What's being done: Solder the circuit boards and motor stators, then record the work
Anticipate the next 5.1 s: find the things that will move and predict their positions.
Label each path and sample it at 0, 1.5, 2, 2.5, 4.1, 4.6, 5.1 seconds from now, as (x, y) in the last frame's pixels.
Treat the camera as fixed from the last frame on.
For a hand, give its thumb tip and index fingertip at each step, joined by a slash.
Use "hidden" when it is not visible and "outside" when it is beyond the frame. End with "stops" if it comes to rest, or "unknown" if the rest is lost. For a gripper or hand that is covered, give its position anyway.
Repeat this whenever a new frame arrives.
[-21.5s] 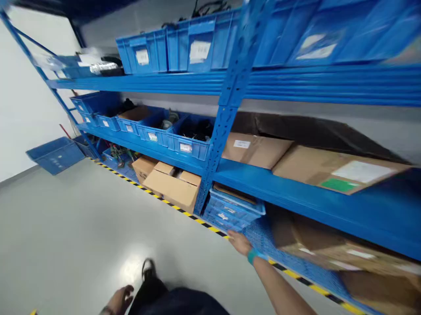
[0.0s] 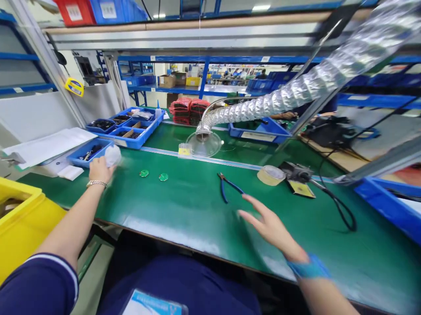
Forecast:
small white plastic bag of parts: (112, 156) (113, 166) stops
printed paper record forms: hidden outside outside outside hidden hidden (240, 174)
round black motor stator: hidden outside hidden hidden hidden hidden (185, 178)
left hand: (117, 167)/(108, 162) (82, 215)/(89, 202) outside outside unknown

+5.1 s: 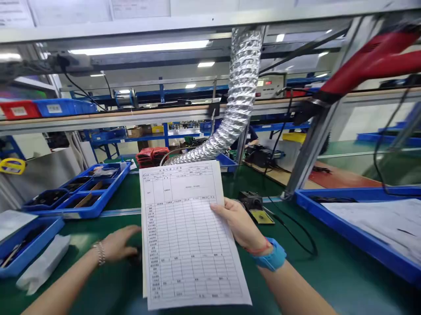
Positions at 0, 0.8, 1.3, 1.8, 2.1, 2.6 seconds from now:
printed paper record forms: (191, 234) (190, 217) (199, 212) (200, 205) (193, 183) (175, 152)
left hand: (141, 241)/(146, 226) (154, 166)/(151, 168) (163, 160)/(162, 163) (165, 154)/(165, 156) (171, 165)/(169, 164) (157, 143)/(155, 141)
right hand: (210, 204)/(203, 201) (219, 199)/(210, 195) (225, 185)/(217, 185) (226, 178)/(220, 180) (217, 157)/(215, 161) (221, 116)/(220, 120)

